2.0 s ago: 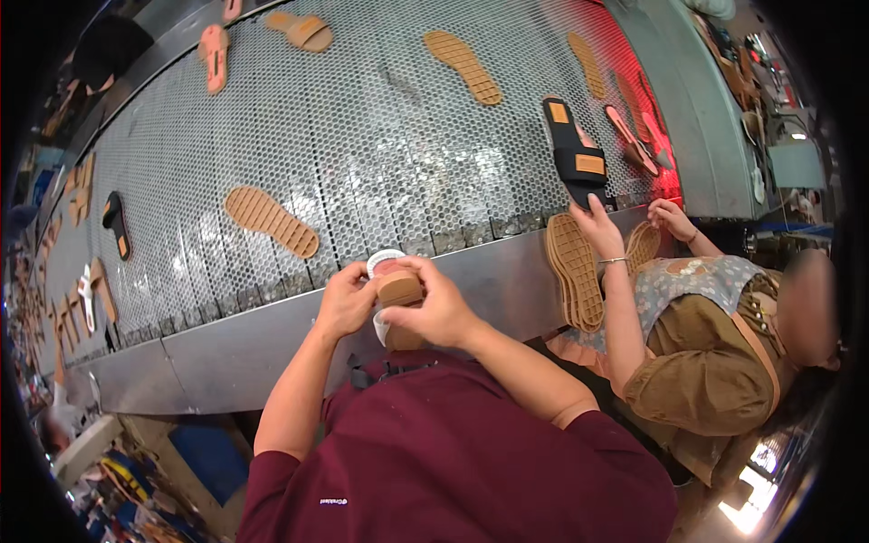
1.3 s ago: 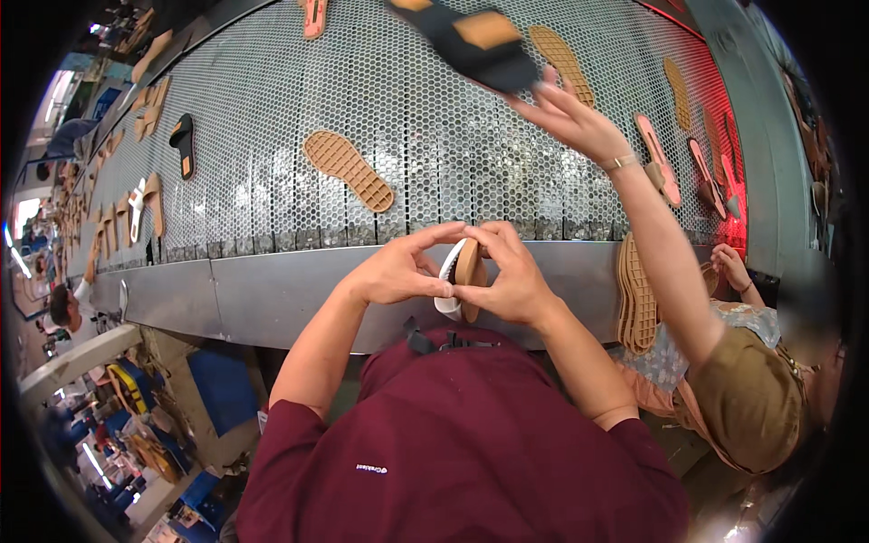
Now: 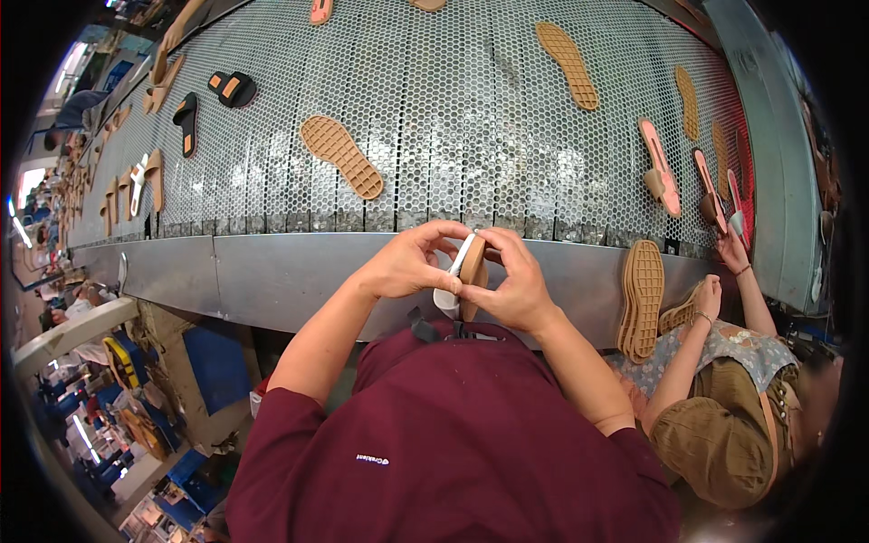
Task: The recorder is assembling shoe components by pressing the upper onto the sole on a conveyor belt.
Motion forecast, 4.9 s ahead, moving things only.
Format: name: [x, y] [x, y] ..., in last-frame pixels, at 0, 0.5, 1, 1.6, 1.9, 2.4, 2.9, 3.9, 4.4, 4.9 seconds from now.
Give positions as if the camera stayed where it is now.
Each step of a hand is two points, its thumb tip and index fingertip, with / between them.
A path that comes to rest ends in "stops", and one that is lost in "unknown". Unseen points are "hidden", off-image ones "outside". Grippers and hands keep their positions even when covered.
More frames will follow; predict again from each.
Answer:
white sandal upper: [455, 273] [467, 272] [481, 255] [489, 258] [502, 223] [432, 138] stops
tan rubber sole: [472, 274] [484, 275] [494, 266] [505, 277] [516, 250] hidden hidden hidden hidden hidden
tan rubber sole: [341, 156] [341, 156] [341, 156] [341, 156] [341, 156] [341, 156] [328, 157] [357, 285] stops
tan sandal upper with pink underside: [659, 167] [659, 167] [659, 167] [659, 167] [659, 167] [659, 167] [656, 167] [552, 262] [515, 225] [528, 247]
tan rubber sole: [568, 65] [568, 65] [568, 65] [568, 65] [568, 65] [568, 65] [568, 65] [568, 65] [568, 65] [596, 132]
left hand: [459, 290]/[467, 235] [471, 291]/[479, 238] [500, 276]/[504, 233] [506, 268]/[498, 249] [505, 261]/[511, 234] [381, 216]/[353, 202] [351, 188]/[326, 173] [562, 236]/[549, 198] [485, 191]/[484, 185] [483, 212]/[487, 204]
right hand: [458, 288]/[479, 233] [474, 289]/[489, 235] [486, 277]/[513, 228] [515, 259]/[507, 236] [542, 254]/[541, 204] [617, 214]/[614, 216] [662, 198]/[654, 198] [566, 218]/[568, 226] [560, 103]/[584, 82] [595, 149]/[585, 133]

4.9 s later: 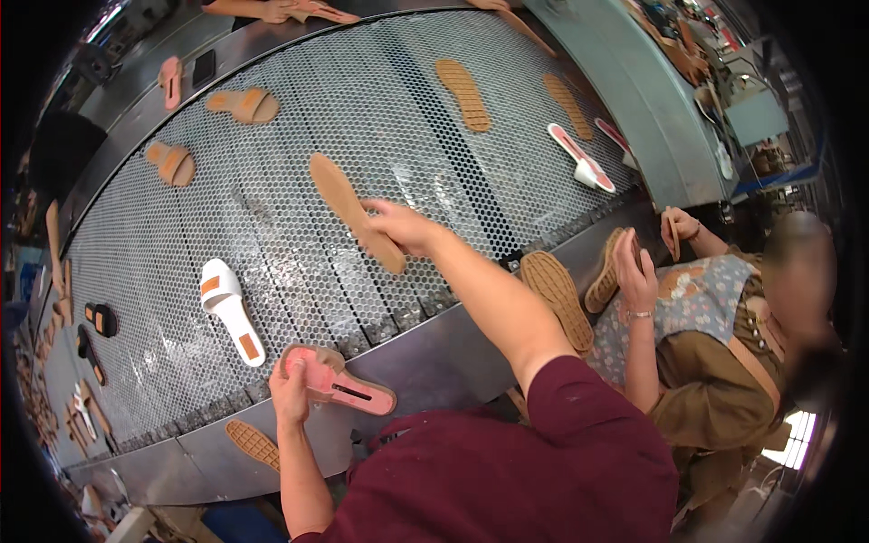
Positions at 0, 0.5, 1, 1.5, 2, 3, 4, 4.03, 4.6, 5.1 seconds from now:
tan sandal upper with pink underside: [337, 381] [351, 367] [332, 329] hidden hidden [403, 337] [419, 367] [421, 366] [429, 361] [422, 353]
tan rubber sole: [356, 213] [395, 351] [368, 369] [376, 367] [381, 368] [425, 358] [441, 372] [443, 371] [454, 366] [465, 361]
left hand: [299, 360]/[302, 348] [326, 353]/[324, 328] [346, 348]/[340, 326] [351, 343]/[352, 328] [358, 345]/[359, 333] [365, 377]/[358, 371] [430, 385]/[417, 336] [431, 385]/[418, 336] [447, 374]/[435, 335] [447, 365]/[439, 344]
right hand: [364, 231]/[357, 214] [404, 356]/[396, 352] [382, 373]/[376, 370] [387, 371]/[382, 371] [395, 375]/[392, 376] [456, 333]/[454, 324] [440, 382]/[424, 332] [440, 382]/[425, 332] [439, 376]/[439, 328] [454, 358]/[439, 344]

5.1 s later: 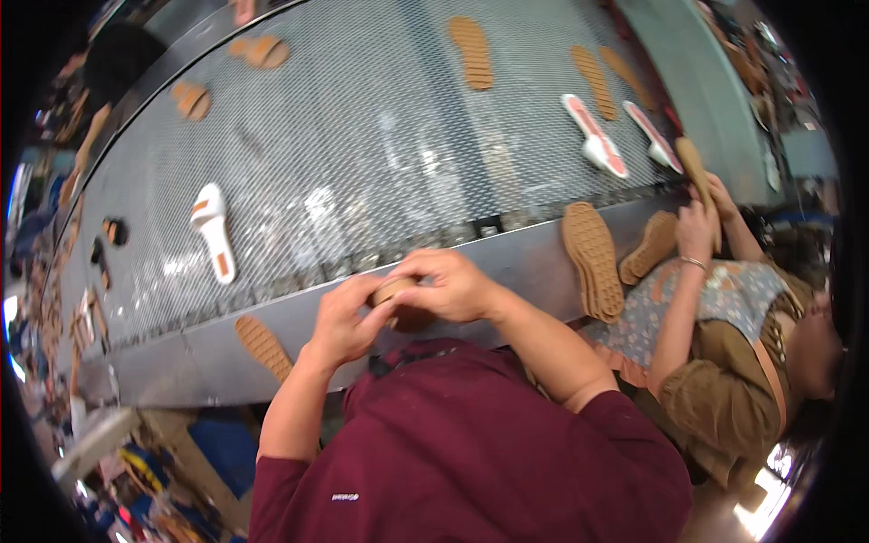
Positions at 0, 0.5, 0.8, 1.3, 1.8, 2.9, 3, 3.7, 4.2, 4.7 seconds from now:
tan sandal upper with pink underside: [387, 292] [298, 153] stops
white sandal upper: [595, 136] [595, 136] [594, 142] [496, 174] [412, 245] [414, 264] [420, 261] [462, 259] [431, 263] [435, 263]
tan rubber sole: [471, 53] [471, 53] [471, 53] [471, 53] [471, 53] [471, 53] [471, 53] [471, 53] [471, 53] [500, 85]
left hand: [395, 305]/[391, 281] [324, 275]/[314, 255] [372, 279]/[363, 262] [474, 246]/[463, 212] [428, 270]/[434, 268] [438, 270]/[437, 265] [436, 272]/[437, 264] [470, 243]/[465, 216] [423, 243]/[413, 231] [411, 237]/[411, 237]
right hand: [400, 298]/[390, 280] [595, 157]/[615, 162] [622, 170]/[616, 177] [573, 205]/[566, 195] [488, 274]/[484, 263] [467, 279]/[484, 233] [471, 275]/[485, 230] [469, 233]/[469, 200] [457, 82]/[481, 59] [510, 98]/[496, 87]

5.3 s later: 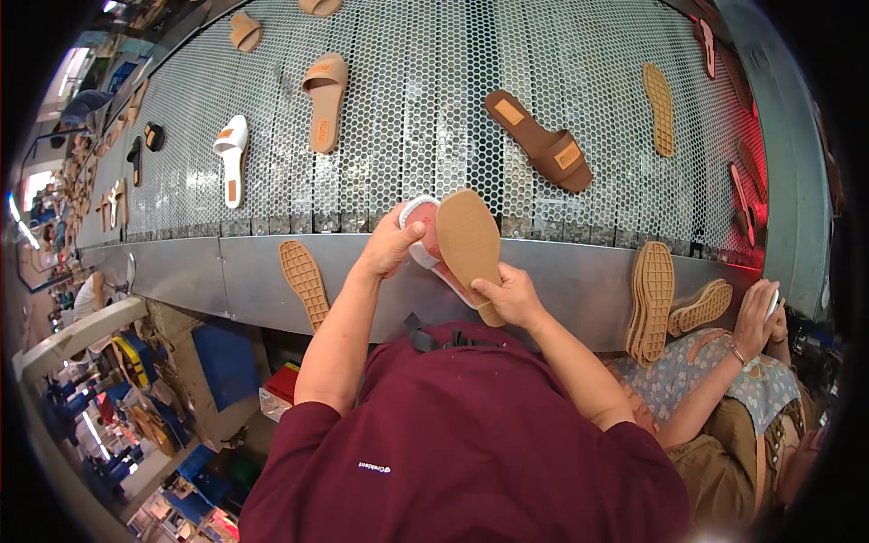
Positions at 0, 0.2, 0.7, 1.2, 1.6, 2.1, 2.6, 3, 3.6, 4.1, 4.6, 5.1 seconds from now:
white sandal upper: [430, 244] [426, 211] [453, 212] [463, 215] [485, 237] [488, 242] [488, 246] [518, 223] [510, 282] [521, 282] [533, 277] [490, 228]
tan rubber sole: [471, 254] [456, 261] [461, 262] [471, 263] [477, 267] [484, 272] [502, 276] [573, 246] [548, 296] [558, 296] [569, 296] [533, 275]
left hand: [424, 224]/[430, 205] [433, 228]/[437, 206] [450, 224]/[451, 214] [457, 222]/[463, 216] [464, 227]/[475, 227] [477, 237]/[475, 225] [445, 253]/[443, 247] [508, 318]/[510, 293] [524, 308]/[535, 248] [540, 304]/[544, 255] [556, 290]/[557, 264] [493, 276]/[513, 253]
right hand: [474, 282]/[476, 276] [466, 286]/[470, 280] [469, 287]/[474, 281] [476, 287]/[481, 281] [483, 293]/[487, 290] [491, 297]/[499, 301] [544, 283]/[548, 272] [553, 240]/[575, 191] [534, 314]/[544, 251] [539, 306]/[560, 253] [563, 302]/[579, 244] [578, 295]/[591, 253]

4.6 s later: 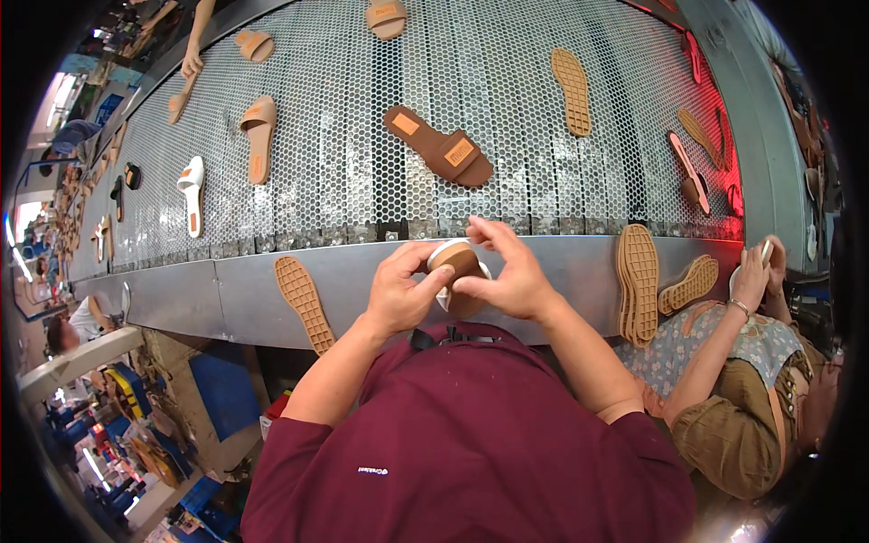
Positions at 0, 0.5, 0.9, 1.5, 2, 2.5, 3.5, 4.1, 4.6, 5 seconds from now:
tan rubber sole: [304, 304] [304, 304] [304, 304] [325, 305] [392, 271] [581, 274] [596, 276] stops
white sandal upper: [445, 269] [396, 226] [318, 119] stops
tan rubber sole: [460, 276] [405, 256] hidden hidden hidden hidden hidden hidden hidden hidden
thick stack of tan soles: [637, 285] [637, 285] [640, 273] [657, 282] [659, 286] [659, 284] [629, 279] stops
thin stack of tan soles: [688, 284] [688, 284] [688, 284] [688, 284] [688, 284] [688, 284] [715, 281] [704, 283] [705, 278] [726, 292]
left hand: [449, 272]/[449, 247] [380, 263]/[387, 238] [288, 264]/[258, 257] [353, 320]/[316, 312] [392, 302]/[407, 269] [582, 304]/[560, 271] [558, 309]/[547, 302] [566, 296]/[559, 299] [570, 292]/[564, 296] [575, 290]/[569, 296]
right hand: [458, 283]/[467, 224] [467, 272]/[475, 229] [639, 244]/[653, 238] [676, 240]/[693, 239] [665, 260]/[675, 256] [666, 277]/[674, 278] [699, 270]/[716, 285] [695, 293]/[706, 298] [704, 280]/[707, 285] [732, 306]/[726, 285]

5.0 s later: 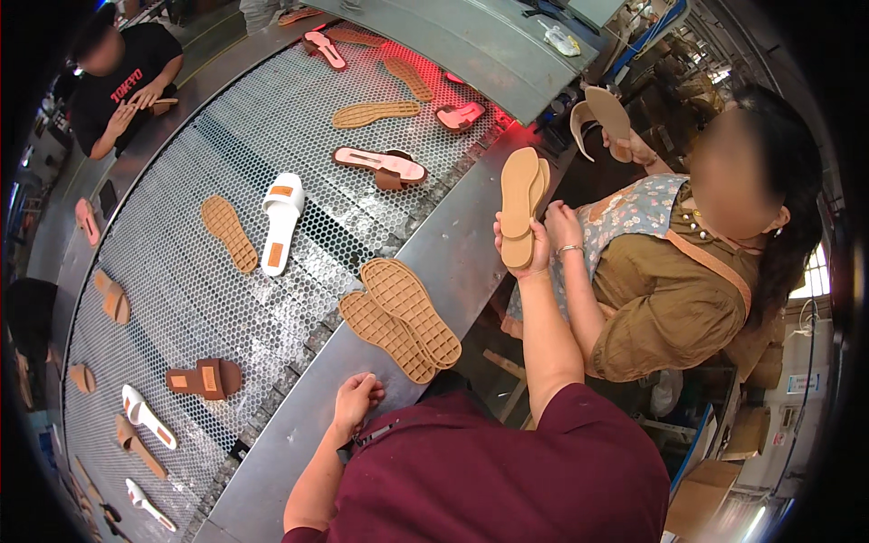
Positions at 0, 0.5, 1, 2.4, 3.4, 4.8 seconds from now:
tan rubber sole: [384, 338] [384, 338] [384, 338] [379, 299] hidden hidden
thick stack of tan soles: [409, 312] [409, 312] [409, 312] [421, 297] [461, 270] [490, 208]
thin stack of tan soles: [521, 206] [531, 206] [541, 194] [657, 152] hidden hidden
left hand: [371, 375]/[376, 378] [368, 376]/[373, 379] [370, 371]/[374, 374] [407, 303]/[407, 301] [441, 260]/[444, 267] [387, 180]/[391, 188]
right hand: [532, 219]/[507, 211] [550, 226]/[521, 209] [551, 210]/[531, 198] [421, 287]/[422, 273] [456, 261]/[457, 239] [410, 155]/[407, 169]

